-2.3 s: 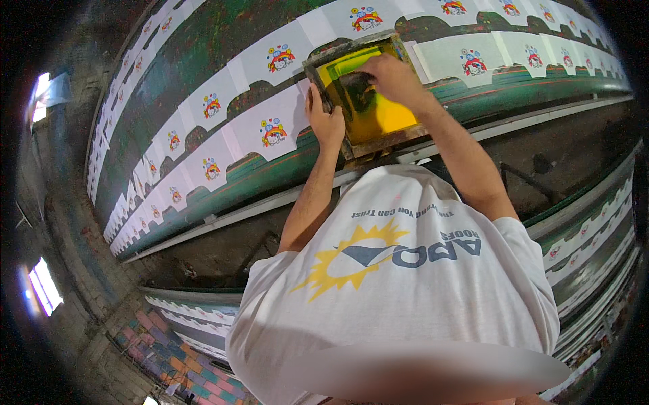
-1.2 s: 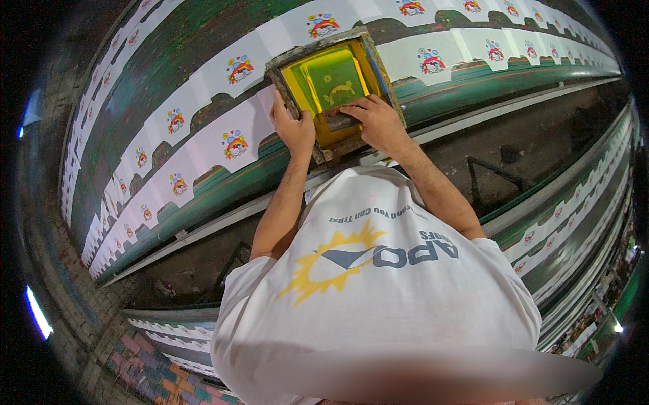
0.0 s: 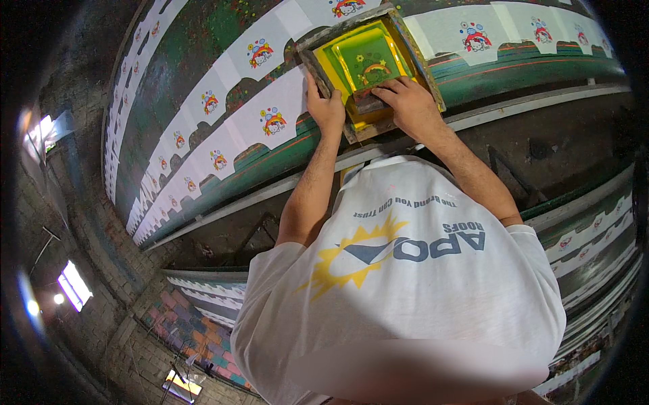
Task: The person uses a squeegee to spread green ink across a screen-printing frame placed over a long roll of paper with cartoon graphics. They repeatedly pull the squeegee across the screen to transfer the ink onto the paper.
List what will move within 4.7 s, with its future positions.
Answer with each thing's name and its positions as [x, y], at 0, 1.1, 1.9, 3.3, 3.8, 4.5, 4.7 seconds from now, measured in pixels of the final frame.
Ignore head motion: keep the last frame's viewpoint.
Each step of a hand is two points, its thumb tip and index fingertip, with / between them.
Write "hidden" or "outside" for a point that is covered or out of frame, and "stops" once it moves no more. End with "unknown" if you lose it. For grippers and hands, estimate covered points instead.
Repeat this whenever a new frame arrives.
wooden screen-printing frame: [370, 73] [369, 74] [377, 72] [455, 46] [453, 47] [463, 45] [467, 43]
dark wooden squeegee: [375, 98] [371, 77] [384, 96] [481, 72] [477, 70] [454, 13] [470, 42]
left hand: [336, 90]/[306, 72] [341, 89]/[309, 70] [345, 87]/[314, 68] [426, 58]/[395, 32] [423, 59]/[394, 32] [431, 55]/[401, 31] [435, 52]/[404, 30]
right hand: [395, 107]/[377, 90] [392, 79]/[374, 67] [410, 105]/[388, 88] [494, 83]/[483, 67] [490, 79]/[478, 60] [468, 19]/[454, 7] [488, 49]/[470, 34]

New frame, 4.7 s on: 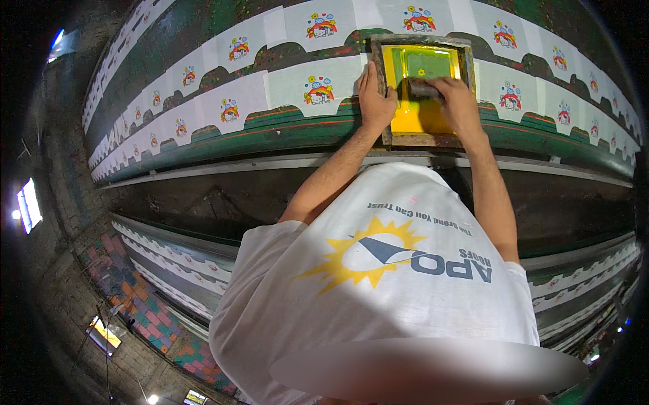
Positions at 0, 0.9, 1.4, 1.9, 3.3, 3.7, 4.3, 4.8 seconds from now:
wooden screen-printing frame: [425, 89] [422, 90] [496, 96] [490, 95] [502, 99] [504, 98] [501, 94] [500, 94]
dark wooden squeegee: [426, 89] [423, 118] [502, 126] [501, 126] [507, 121] stops
left hand: [390, 90]/[368, 62] [387, 91]/[368, 61] [465, 95]/[455, 61] [463, 94]/[447, 62] [475, 98]/[461, 66] [476, 97]/[463, 65] [472, 93]/[457, 61] [470, 91]/[455, 61]
right hand: [443, 100]/[429, 82] [437, 137]/[431, 110] [511, 139]/[506, 120] [511, 139]/[506, 119] [522, 134]/[511, 111] [523, 138]/[511, 114] [516, 136]/[508, 113] [514, 135]/[506, 113]

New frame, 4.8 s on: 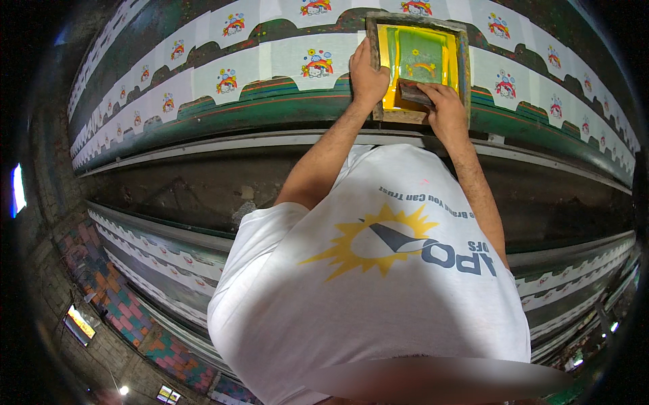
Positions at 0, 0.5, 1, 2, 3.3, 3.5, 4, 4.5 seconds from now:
wooden screen-printing frame: [419, 68] [419, 68] [421, 68] [420, 69] [419, 69] [418, 69] [416, 68] [490, 82]
dark wooden squeegee: [419, 94] [421, 95] [423, 92] [422, 98] [420, 96] [419, 95] [419, 95] [491, 110]
left hand: [382, 68]/[363, 39] [384, 67]/[367, 39] [386, 68]/[368, 40] [387, 70]/[368, 41] [384, 68]/[367, 40] [383, 68]/[365, 41] [379, 68]/[365, 37] [461, 77]/[451, 43]
right hand: [435, 110]/[421, 85] [439, 107]/[423, 84] [442, 104]/[426, 83] [444, 112]/[425, 86] [440, 110]/[423, 85] [437, 108]/[421, 85] [438, 109]/[423, 87] [505, 125]/[496, 103]

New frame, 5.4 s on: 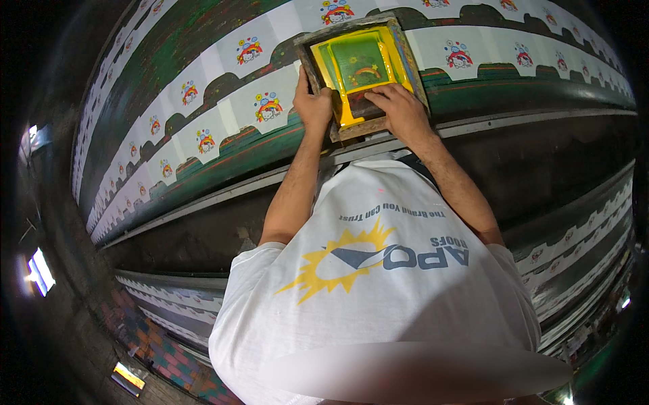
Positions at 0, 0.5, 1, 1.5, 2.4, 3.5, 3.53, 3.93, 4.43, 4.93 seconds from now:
wooden screen-printing frame: [361, 77] [363, 76] [364, 75] [365, 74] [365, 74] [448, 58] [447, 57] [446, 58] [450, 59] [452, 59]
dark wooden squeegee: [368, 101] [352, 42] [369, 93] [376, 97] [370, 104] [461, 90] [461, 90] [462, 85] [453, 57] [443, 29]
left hand: [326, 88]/[302, 66] [325, 87]/[304, 64] [326, 80]/[308, 63] [335, 81]/[312, 61] [330, 82]/[303, 64] [417, 63]/[395, 38] stops
right hand: [387, 110]/[369, 93] [364, 47]/[350, 35] [389, 98]/[368, 83] [395, 102]/[374, 89] [391, 112]/[370, 95] [479, 99]/[464, 83] [479, 99]/[464, 83] [478, 92]/[463, 76] [470, 65]/[455, 50] [458, 34]/[443, 24]

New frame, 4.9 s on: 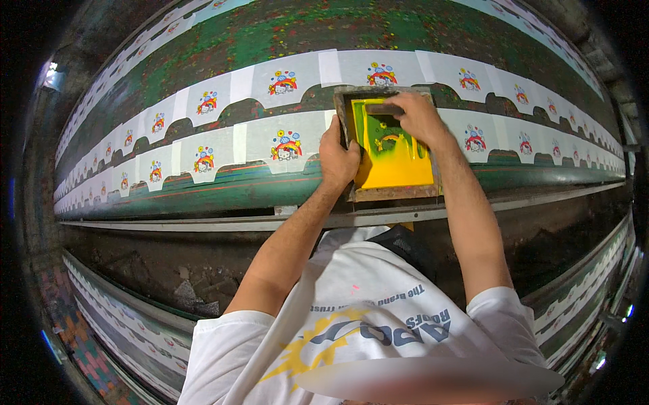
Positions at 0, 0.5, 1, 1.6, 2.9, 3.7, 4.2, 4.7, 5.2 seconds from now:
wooden screen-printing frame: [389, 143] [387, 142] [382, 144] [381, 141] [458, 143] [467, 143] stops
dark wooden squeegee: [385, 109] [388, 171] [382, 171] [383, 167] [471, 165] [465, 119] [466, 147] [469, 166] [471, 169]
left hand: [352, 142]/[334, 116] [348, 144]/[329, 118] [344, 143]/[326, 119] [344, 143]/[328, 118] [432, 143]/[416, 116] [438, 145]/[429, 113] [433, 143]/[423, 113] stops
right hand: [401, 116]/[386, 104] [407, 182]/[390, 162] [398, 186]/[386, 163] [397, 178]/[385, 158] [483, 175]/[472, 158] [473, 127]/[463, 113] [478, 153]/[466, 141] [480, 175]/[470, 160] [483, 177]/[472, 162]

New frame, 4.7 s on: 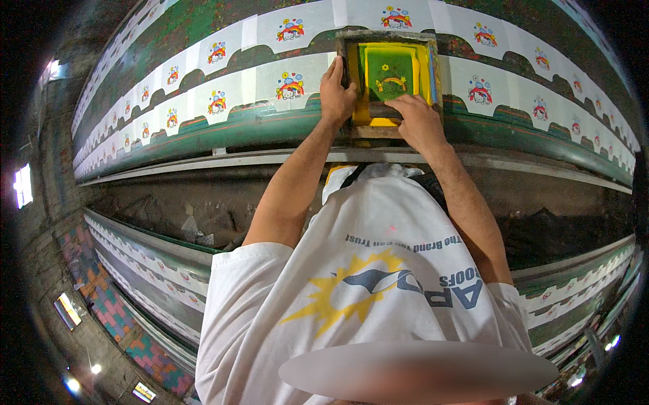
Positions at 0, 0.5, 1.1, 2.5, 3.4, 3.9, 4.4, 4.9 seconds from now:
wooden screen-printing frame: [389, 85] [392, 84] [438, 85] [467, 93] [470, 94] [465, 90] stops
dark wooden squeegee: [388, 110] [392, 113] [442, 116] [474, 104] [473, 94] [472, 116] [464, 116] [466, 110]
left hand: [351, 83]/[338, 56] [357, 84]/[341, 58] [407, 86]/[394, 55] [439, 92]/[430, 60] [443, 93]/[433, 60] [436, 92]/[427, 61] [430, 84]/[419, 59] [432, 85]/[424, 59]
right hand: [404, 121]/[390, 103] [408, 124]/[393, 106] [457, 130]/[445, 108] [486, 116]/[476, 96] [483, 103]/[474, 88] [486, 129]/[475, 110] [477, 134]/[468, 109] [478, 124]/[469, 109]

